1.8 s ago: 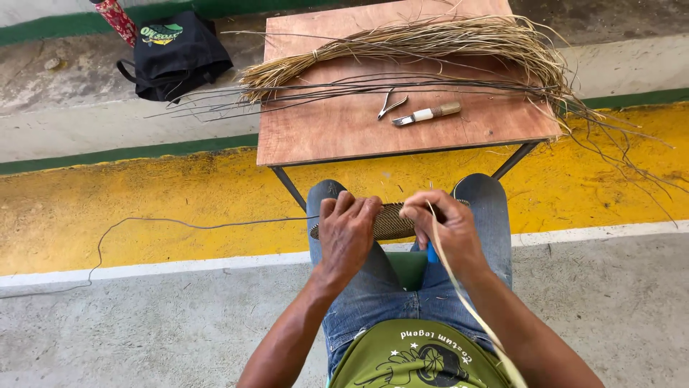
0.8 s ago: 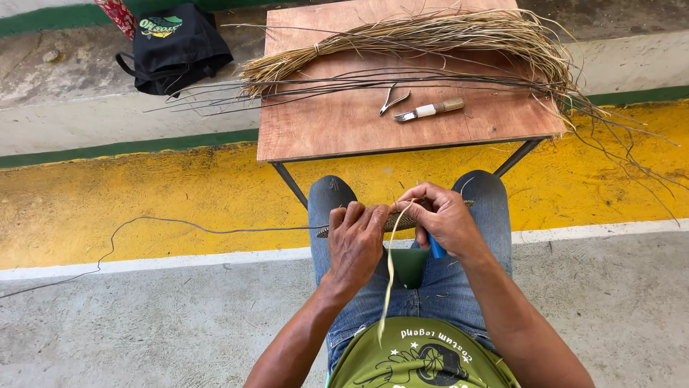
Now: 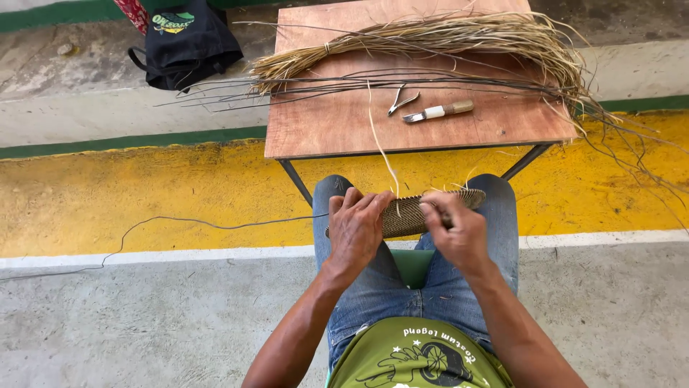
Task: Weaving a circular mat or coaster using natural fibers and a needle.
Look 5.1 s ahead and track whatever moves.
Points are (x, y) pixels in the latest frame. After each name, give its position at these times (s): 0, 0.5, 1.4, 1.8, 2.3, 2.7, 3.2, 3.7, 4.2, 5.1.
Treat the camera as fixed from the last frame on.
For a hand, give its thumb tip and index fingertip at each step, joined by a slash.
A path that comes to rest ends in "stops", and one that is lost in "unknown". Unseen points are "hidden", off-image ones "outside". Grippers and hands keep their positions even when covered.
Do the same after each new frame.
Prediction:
round woven mat: (405, 216) (399, 220) (410, 219) (412, 219) (406, 223) (405, 223) (405, 223) (402, 225) (409, 216) (427, 211)
blue-handled awl: (446, 221) (467, 248) (540, 339) (473, 253) (451, 211) (435, 206) (433, 205) (450, 214) (467, 224) (459, 291)
pale fiber strand: (380, 149) (407, 150) (441, 259) (423, 268) (420, 249) (428, 221) (428, 224) (425, 236) (418, 224) (455, 222)
left hand: (383, 209)/(392, 194) (387, 214)/(393, 198) (388, 215)/(392, 201) (387, 214)/(391, 199) (387, 221)/(394, 203) (383, 223)/(392, 204) (385, 223)/(389, 203) (391, 225)/(388, 217) (387, 217)/(380, 213) (402, 215)/(393, 211)
right hand: (430, 203)/(442, 183) (401, 210)/(401, 206) (493, 298)/(502, 302) (465, 219)/(470, 203) (423, 205)/(414, 198) (405, 196)/(405, 189) (405, 199)/(403, 195) (394, 212)/(398, 209) (441, 212)/(438, 211) (440, 299)/(447, 265)

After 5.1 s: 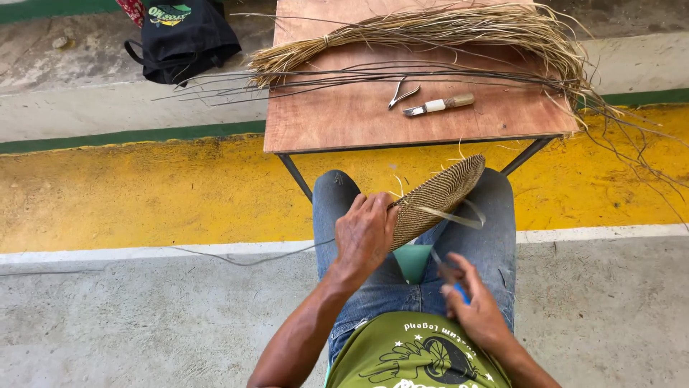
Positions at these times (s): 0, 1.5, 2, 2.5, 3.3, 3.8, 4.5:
blue-handled awl: (456, 287) (424, 260) (422, 259) (427, 273) (418, 256) (420, 267) (414, 259)
pale fiber strand: (452, 218) (464, 237) (456, 238) (463, 242) (457, 229) (459, 227) (460, 222)
left hand: (399, 211)/(390, 208) (411, 237)/(402, 235) (407, 233)/(397, 229) (409, 236)/(398, 232) (399, 235)/(391, 230) stops
right hand: (437, 294)/(445, 261) (421, 258)/(419, 235) (417, 260)/(414, 233) (421, 251)/(413, 235) (415, 258)/(409, 232) (419, 250)/(407, 233) (409, 259)/(404, 235)

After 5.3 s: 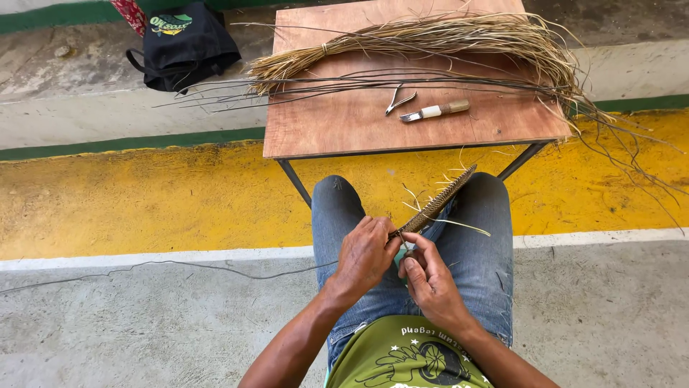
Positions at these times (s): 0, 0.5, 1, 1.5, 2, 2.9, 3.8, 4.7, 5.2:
round woven mat: (426, 213) (414, 212) (395, 221) (398, 219) (404, 218) (399, 221) (395, 223) (388, 215) (409, 209)
blue-handled awl: (411, 259) (421, 257) (422, 218) (450, 213) (508, 217) (439, 207) hidden hidden hidden
pale fiber strand: (458, 224) (443, 230) (436, 235) (414, 202) (465, 210) (428, 215) (422, 225) (394, 167) (385, 210)
left hand: (398, 238)/(389, 234) (385, 225)/(374, 223) (379, 222)/(372, 210) (382, 213)/(378, 211) (377, 222)/(387, 206) (376, 227)/(387, 205) (378, 223)/(383, 209) (380, 197)/(378, 193) (384, 195)/(378, 196)
right hand: (406, 262)/(404, 236) (418, 262)/(413, 238) (405, 214)/(407, 202) (419, 204)/(418, 199) (512, 183)/(521, 168) (411, 194)/(412, 188) (395, 206)/(396, 199) (389, 202)/(387, 196) (383, 238)/(380, 233)

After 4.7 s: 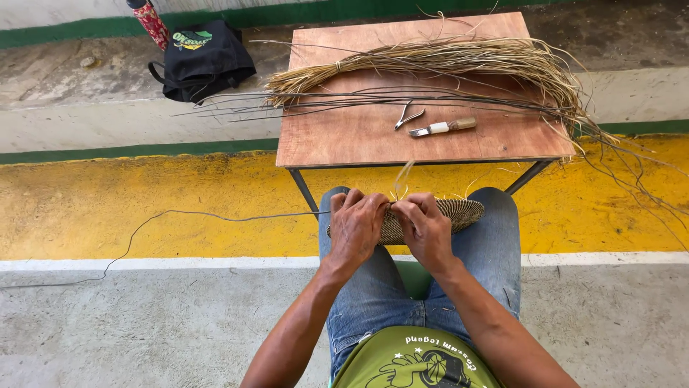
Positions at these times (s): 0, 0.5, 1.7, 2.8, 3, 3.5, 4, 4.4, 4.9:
round woven mat: (396, 224) (417, 219) (402, 227) (400, 224) (398, 223) (405, 222) (399, 222) (415, 220) (413, 220)
blue-handled awl: hidden hidden (428, 211) (423, 211) hidden hidden hidden hidden (446, 306)
pale fiber strand: (403, 178) (393, 218) (427, 229) (398, 223) (400, 217) (397, 178) (389, 175) (393, 228) (400, 240)
right hand: (397, 212)/(395, 206) (391, 246)/(389, 240) (403, 202)/(401, 197) (401, 204)/(399, 186) (404, 216)/(408, 201) (397, 192)/(396, 186) (400, 213)/(401, 208) (391, 265)/(391, 258) (408, 287)/(412, 281)

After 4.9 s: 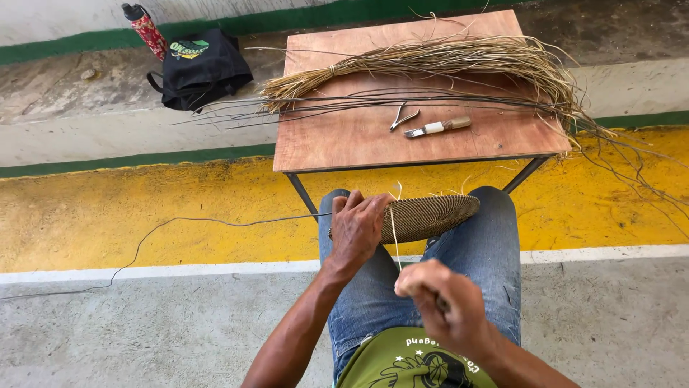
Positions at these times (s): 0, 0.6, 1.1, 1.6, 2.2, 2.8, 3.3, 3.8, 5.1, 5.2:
round woven mat: (410, 219) (399, 223) (399, 225) (400, 224) (393, 230) (393, 228) (392, 225) (407, 210) (398, 227) (397, 227)
blue-handled awl: (442, 304) (426, 207) (422, 209) (424, 212) (429, 231) (418, 212) (414, 229) hidden (422, 201) (421, 200)
pale fiber strand: (395, 239) (414, 220) (412, 224) (406, 220) (411, 220) (404, 195) (401, 186) (381, 215) (406, 210) (406, 210)
left hand: (387, 207)/(391, 196) (384, 215)/(384, 206) (386, 217)/(383, 207) (384, 219)/(382, 213) (364, 221)/(359, 218) (375, 208)/(355, 211) (378, 197)/(379, 194) (383, 198)/(379, 195) (376, 208)/(377, 196) (376, 209)/(377, 196)
right hand: (405, 286)/(408, 280) (399, 196)/(399, 190) (396, 203)/(397, 198) (405, 210)/(399, 203) (407, 223)/(399, 215) (400, 204)/(394, 197) (397, 217)/(401, 206) (384, 234)/(380, 227) (396, 191)/(395, 187) (395, 189)/(395, 187)

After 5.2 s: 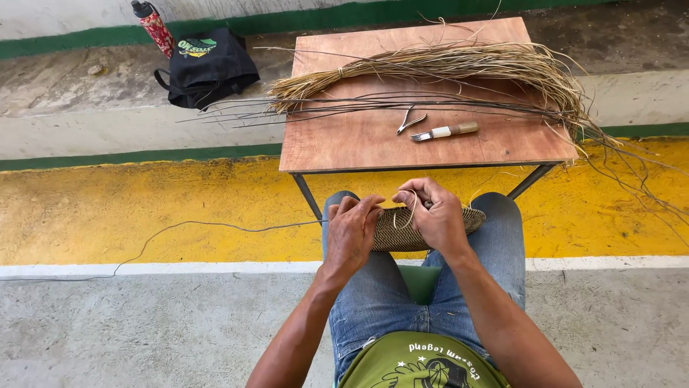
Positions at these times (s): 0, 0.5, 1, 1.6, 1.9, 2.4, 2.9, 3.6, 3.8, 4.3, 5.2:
blue-handled awl: (427, 204) (424, 205) (425, 211) (423, 206) (422, 203) (421, 200) (419, 238) (439, 261) (435, 218) (426, 209) (438, 219)
pale fiber strand: (411, 213) (406, 213) (398, 204) (392, 185) (394, 185) (388, 187) (391, 201) (397, 229) (405, 214) (409, 215) (401, 205)
right hand: (401, 193)/(401, 190) (399, 198)/(392, 201) (402, 199)/(403, 186) (398, 197)/(395, 191) (397, 186)/(394, 186) (399, 192)/(403, 183) (396, 225)/(398, 222) (409, 247)/(417, 231) (411, 204)/(410, 186) (400, 198)/(400, 194) (418, 206)/(419, 193)

